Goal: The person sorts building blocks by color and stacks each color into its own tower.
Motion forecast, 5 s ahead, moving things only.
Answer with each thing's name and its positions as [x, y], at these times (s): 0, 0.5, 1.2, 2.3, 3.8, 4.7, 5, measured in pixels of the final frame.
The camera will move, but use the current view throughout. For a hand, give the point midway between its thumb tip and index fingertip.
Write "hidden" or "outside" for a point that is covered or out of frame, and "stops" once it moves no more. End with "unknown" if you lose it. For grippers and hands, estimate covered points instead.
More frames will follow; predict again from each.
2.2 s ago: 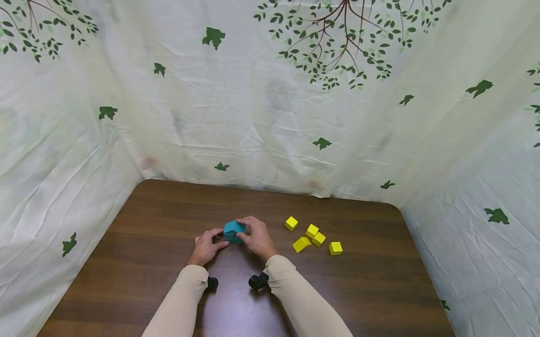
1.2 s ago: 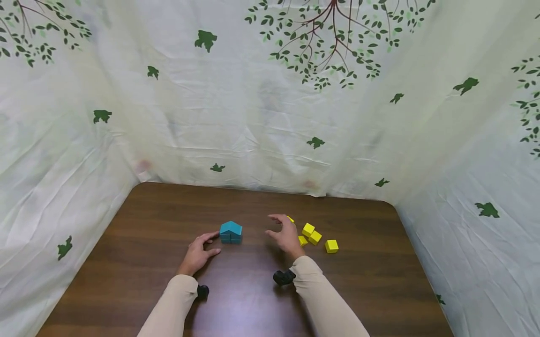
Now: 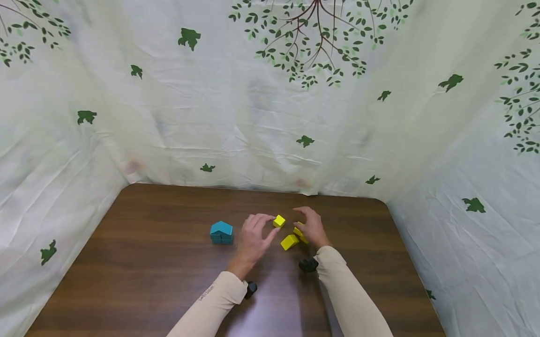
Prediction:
yellow cube block: [279, 221] [280, 221] [278, 221] [259, 242] [251, 244] stops
left hand: [269, 223] [270, 219] [270, 222] [250, 241] [242, 244] stops
right hand: [287, 216] [277, 218] [272, 220] [255, 243] [246, 246] [298, 233] [301, 235]

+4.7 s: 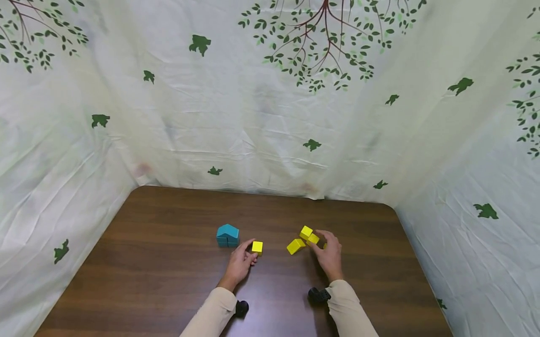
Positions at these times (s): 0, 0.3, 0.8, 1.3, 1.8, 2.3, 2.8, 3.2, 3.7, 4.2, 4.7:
yellow cube block: [313, 240] [314, 240] [313, 240] [314, 240] [314, 237] [289, 243] [272, 246] [269, 247] stops
right hand: [304, 237] [307, 240] [307, 240] [308, 241] [309, 238] [283, 244] [267, 247] [264, 248] [262, 249] [262, 249] [282, 244]

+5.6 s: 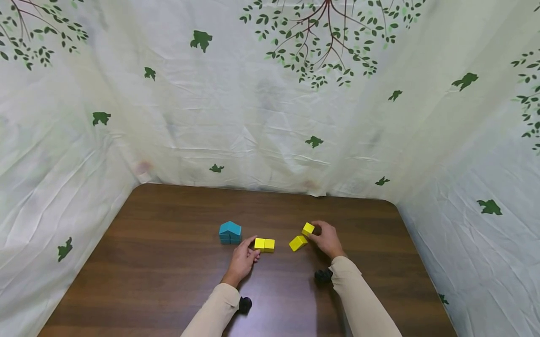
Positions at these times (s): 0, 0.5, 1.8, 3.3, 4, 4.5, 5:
yellow cube block: [308, 229] [308, 229] [297, 229] [261, 239] stops
right hand: [302, 229] [302, 230] [291, 229] [256, 239] [254, 239] [261, 238] [306, 231]

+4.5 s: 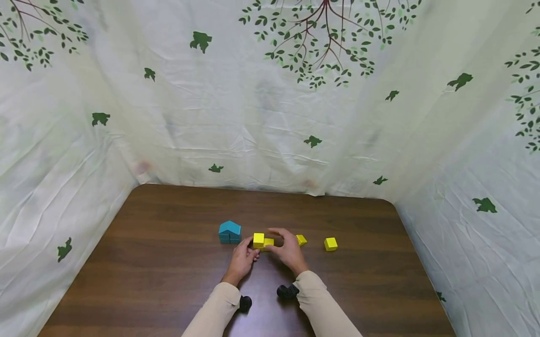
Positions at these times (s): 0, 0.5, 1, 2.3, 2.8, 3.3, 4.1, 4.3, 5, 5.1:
yellow cube block: [331, 244] [331, 244] [331, 244] [329, 246] [324, 248] [306, 246] [279, 241] [274, 239] [269, 240] [269, 240]
right hand: [260, 237] [305, 230] [321, 238] [322, 247] [316, 247] [298, 246] [271, 241] [267, 239] stops

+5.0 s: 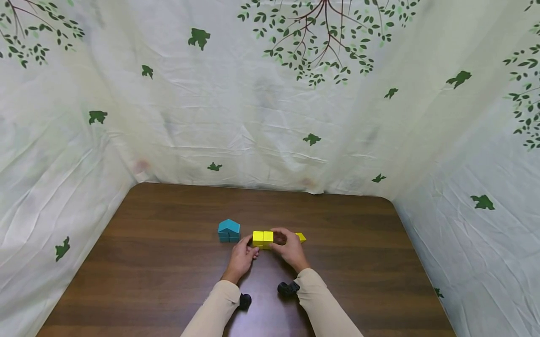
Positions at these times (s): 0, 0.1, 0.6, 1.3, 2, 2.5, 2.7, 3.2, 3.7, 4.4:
yellow triangular roof block: [301, 237] [301, 237] [301, 237] [294, 239] [293, 240] [292, 240] [292, 238] [284, 229] [270, 227] [261, 233]
right hand: [262, 237] [262, 237] [273, 234] [289, 240] [288, 241] [288, 241] [288, 239] [281, 230] [267, 229] [258, 234]

